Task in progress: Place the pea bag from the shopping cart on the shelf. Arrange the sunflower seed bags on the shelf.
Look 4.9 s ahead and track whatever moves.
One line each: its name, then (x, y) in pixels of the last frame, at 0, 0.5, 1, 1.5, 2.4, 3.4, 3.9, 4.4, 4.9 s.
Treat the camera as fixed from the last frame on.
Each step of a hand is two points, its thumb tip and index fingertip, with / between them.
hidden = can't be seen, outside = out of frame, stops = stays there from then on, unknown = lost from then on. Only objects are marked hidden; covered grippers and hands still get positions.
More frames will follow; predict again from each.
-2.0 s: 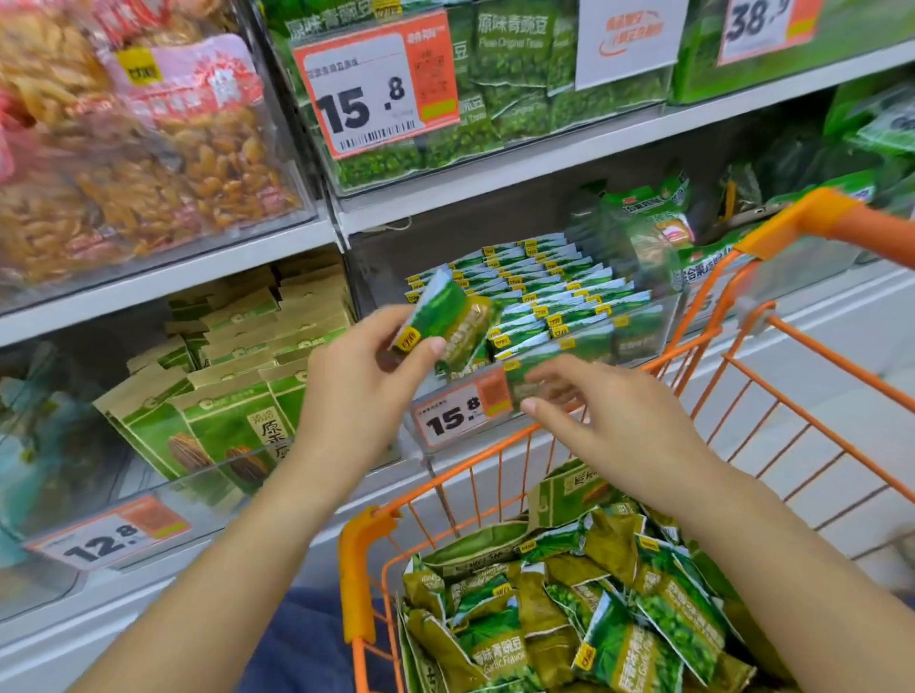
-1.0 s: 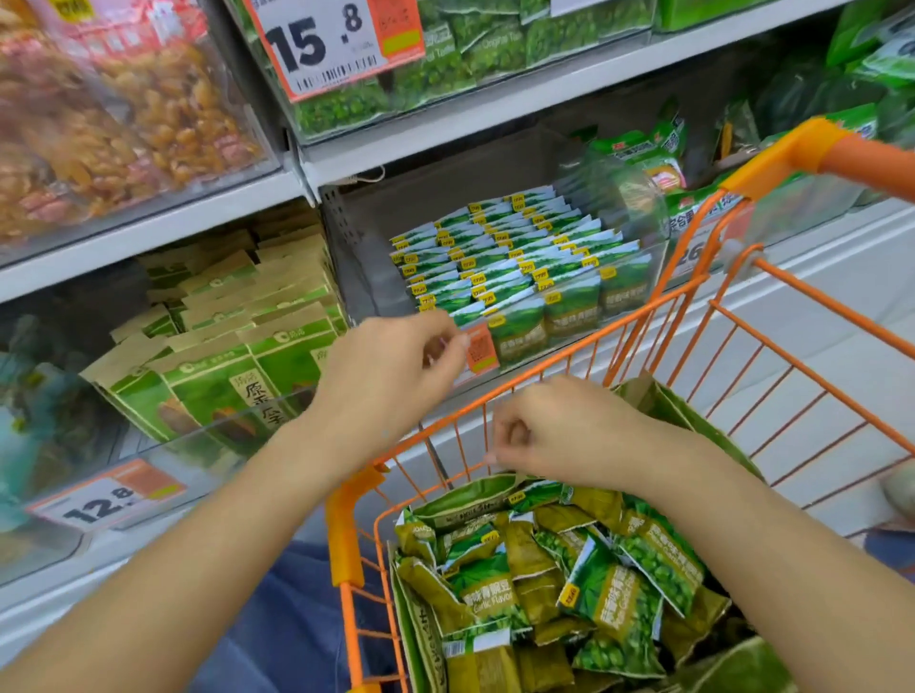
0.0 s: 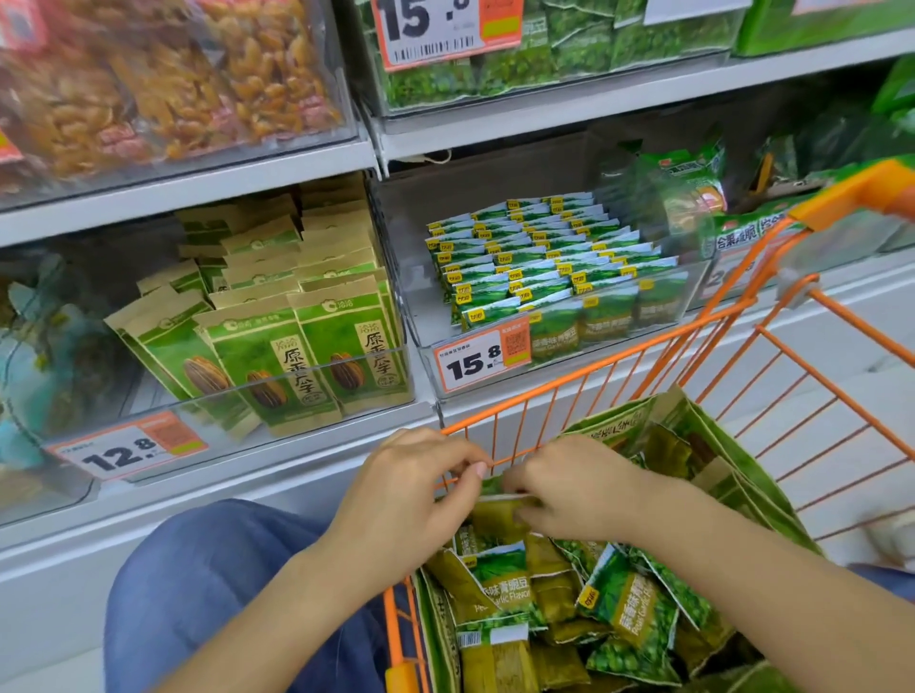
small green pea bag: (499, 516) (509, 410) (539, 413) (511, 401) hidden hidden hidden hidden hidden
green and tan sunflower seed bag: (615, 433) (615, 433) (615, 433) (615, 433) (615, 433) (585, 444) (303, 414) (163, 340) (183, 350)
green and tan sunflower seed bag: (183, 357) (183, 357) (183, 357) (183, 357) (183, 357) (183, 357) (183, 357) (152, 355) (118, 353)
left hand: (483, 466)/(492, 467) (549, 427)/(526, 374) (545, 416)/(557, 411) (545, 413)/(530, 356) (483, 298)/(491, 311) (540, 420)/(550, 429) (263, 392)/(244, 357) (124, 323)/(123, 329) (141, 306)/(167, 321)
right hand: (507, 503)/(508, 490) (508, 378)/(527, 413) (530, 358)/(523, 367) (510, 402)/(509, 360) (626, 285)/(606, 280) (555, 411)/(570, 411) (298, 313)/(326, 335) (319, 326)/(345, 284) (345, 336)/(341, 280)

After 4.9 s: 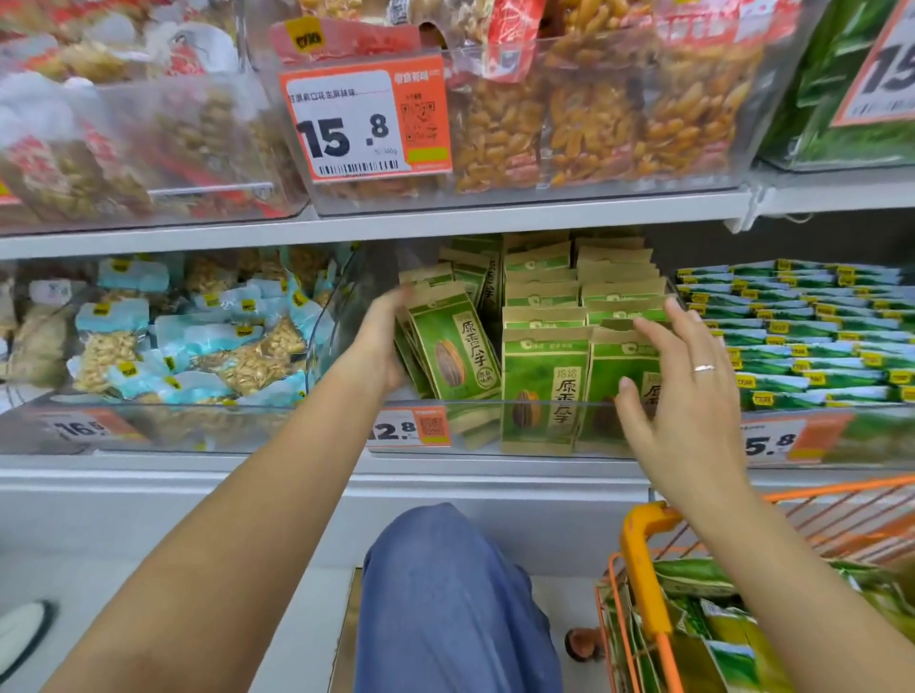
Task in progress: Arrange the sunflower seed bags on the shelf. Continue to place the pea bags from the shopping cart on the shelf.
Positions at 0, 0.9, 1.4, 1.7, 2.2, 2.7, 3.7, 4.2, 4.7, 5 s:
small green pea bag: outside outside outside outside outside outside (784, 307) (761, 326) (798, 400) (786, 399)
green and tan sunflower seed bag: (455, 350) (471, 367) stops
green and tan sunflower seed bag: (416, 343) (471, 294) (468, 295) hidden hidden hidden hidden hidden hidden hidden
left hand: (422, 300)/(439, 318) (432, 264)/(481, 291) (406, 257)/(404, 250) (679, 371)/(705, 358) outside (897, 589)/(907, 589) (788, 310)/(797, 283) (772, 329)/(765, 300) (765, 394)/(787, 396) (762, 408)/(782, 433)
right hand: (626, 380)/(641, 323) (627, 380)/(638, 323) (691, 405)/(708, 329) outside outside outside (910, 428)/(897, 424) (882, 416)/(845, 399) outside outside

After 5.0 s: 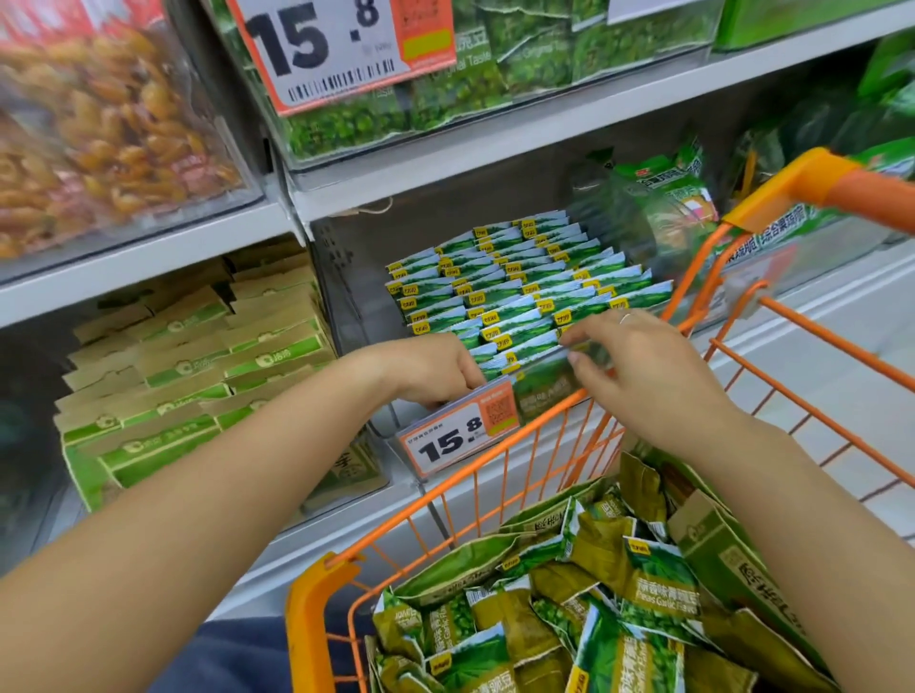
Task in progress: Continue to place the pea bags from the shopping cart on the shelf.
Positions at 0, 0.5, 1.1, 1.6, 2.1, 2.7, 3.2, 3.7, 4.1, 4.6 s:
small green pea bag: (628, 657) (628, 657) (585, 628) (437, 340) (405, 329) (386, 321) (387, 296) (376, 310) (362, 327) (362, 327)
small green pea bag: (662, 584) (662, 584) (662, 584) (662, 584) (662, 584) (662, 584) (662, 584) (662, 584) (662, 584) (551, 545)
left hand: (464, 391)/(489, 407) (504, 387)/(530, 389) (557, 518)/(548, 532) (448, 327)/(417, 319) (390, 304)/(384, 296) (370, 274)/(369, 270) (370, 266)/(356, 261) (462, 354)/(428, 332) (534, 553)/(518, 572) (576, 582)/(534, 585)
right hand: (570, 346)/(558, 331) (608, 475)/(616, 488) (583, 605)/(587, 583) (523, 336)/(526, 333) (526, 365)/(525, 374) (516, 358)/(526, 372) (517, 362)/(525, 374) (551, 374)/(548, 367) (667, 576)/(646, 541) (551, 563)/(573, 534)

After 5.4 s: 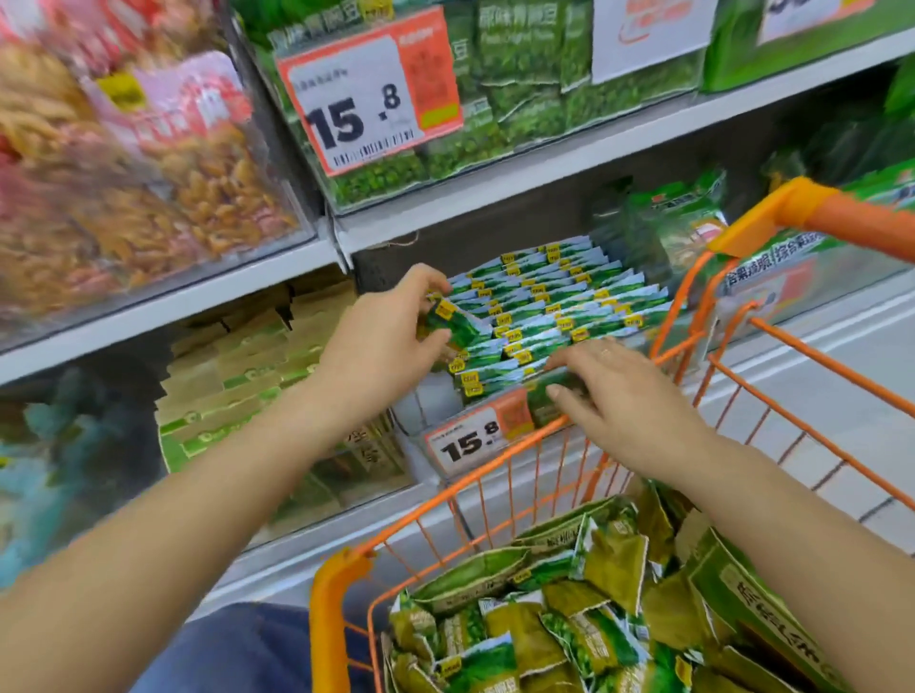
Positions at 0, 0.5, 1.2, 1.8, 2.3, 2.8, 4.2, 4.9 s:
small green pea bag: (453, 323) (412, 337) hidden hidden (410, 315) stops
left hand: (451, 330)/(446, 289) (407, 305)/(406, 302) (406, 315)/(398, 307) unknown
right hand: (549, 384)/(547, 363) (549, 381)/(541, 356) (558, 388)/(557, 380) (550, 388)/(545, 370) (559, 372)/(581, 333) (567, 360)/(566, 347) (538, 378)/(543, 340) (570, 656)/(631, 624)

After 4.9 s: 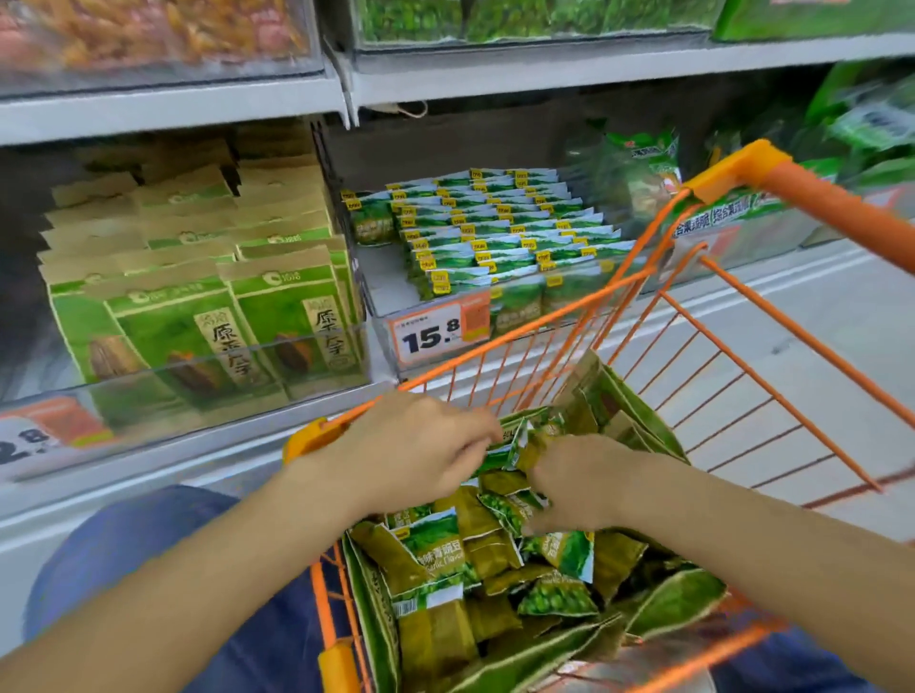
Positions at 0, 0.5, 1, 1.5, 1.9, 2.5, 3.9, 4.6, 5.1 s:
small green pea bag: (516, 510) (500, 464) (486, 337) (431, 201) (385, 246) hidden (372, 223) (372, 223) hidden
small green pea bag: (543, 458) (543, 458) (543, 458) (543, 458) (543, 458) (543, 458) (479, 443) (445, 373) (426, 214)
left hand: (485, 437)/(497, 443) (483, 435)/(471, 428) (487, 332)/(488, 314) (421, 196)/(410, 176) (376, 215)/(371, 196) (383, 202)/(386, 193) (493, 474)/(481, 384) (455, 365)/(447, 384) (410, 241)/(394, 203)
right hand: (516, 525)/(567, 499) (532, 449)/(528, 454) (539, 321)/(516, 333) (509, 295)/(502, 282) (516, 295)/(504, 288) (517, 294)/(503, 283) (480, 433)/(494, 479) (456, 397)/(477, 414) (510, 304)/(502, 269)

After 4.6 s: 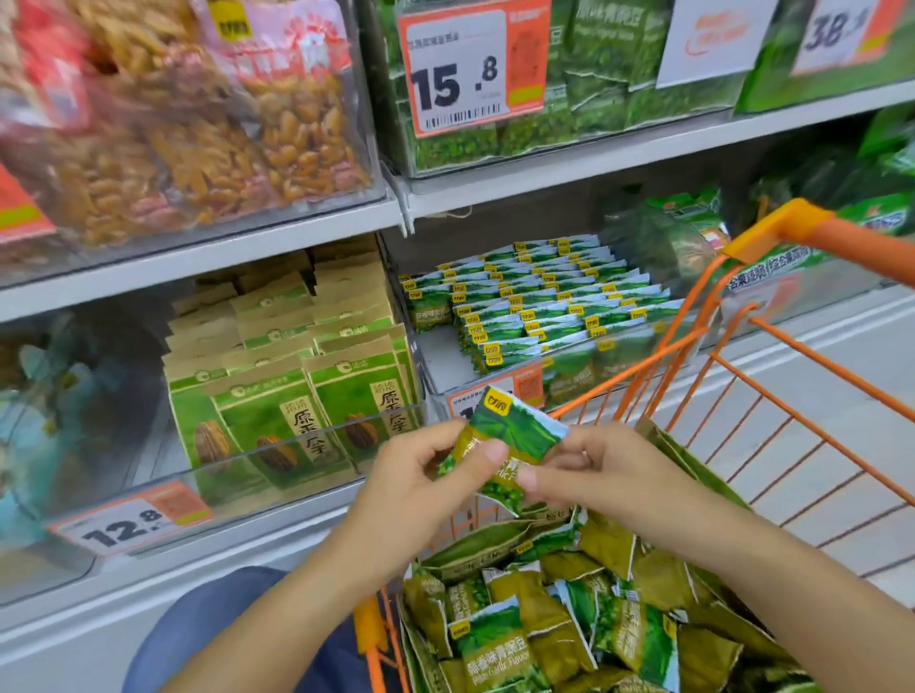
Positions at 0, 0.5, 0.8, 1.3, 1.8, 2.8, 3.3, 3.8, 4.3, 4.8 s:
small green pea bag: (502, 449) (476, 296) (447, 315) (433, 320) (431, 321) (424, 324) (424, 324) hidden hidden hidden
small green pea bag: (548, 540) (548, 540) (548, 540) (548, 540) (548, 540) (553, 504) (523, 489) (505, 356) (439, 334) (443, 330)
left hand: (511, 448)/(505, 463) (462, 321)/(446, 290) (442, 278)/(438, 275) (425, 300)/(415, 283) (467, 294)/(474, 293) (575, 522)/(569, 463) (547, 516)/(548, 502) (520, 365)/(504, 335) (437, 308)/(431, 293) (434, 292)/(434, 284)
right hand: (514, 477)/(536, 494) (560, 378)/(551, 340) (569, 375)/(557, 352) (571, 372)/(557, 353) (580, 359)/(573, 357) (557, 473)/(549, 480) (517, 471)/(548, 491) (540, 337)/(537, 343) (567, 374)/(587, 415) (559, 369)/(576, 402)

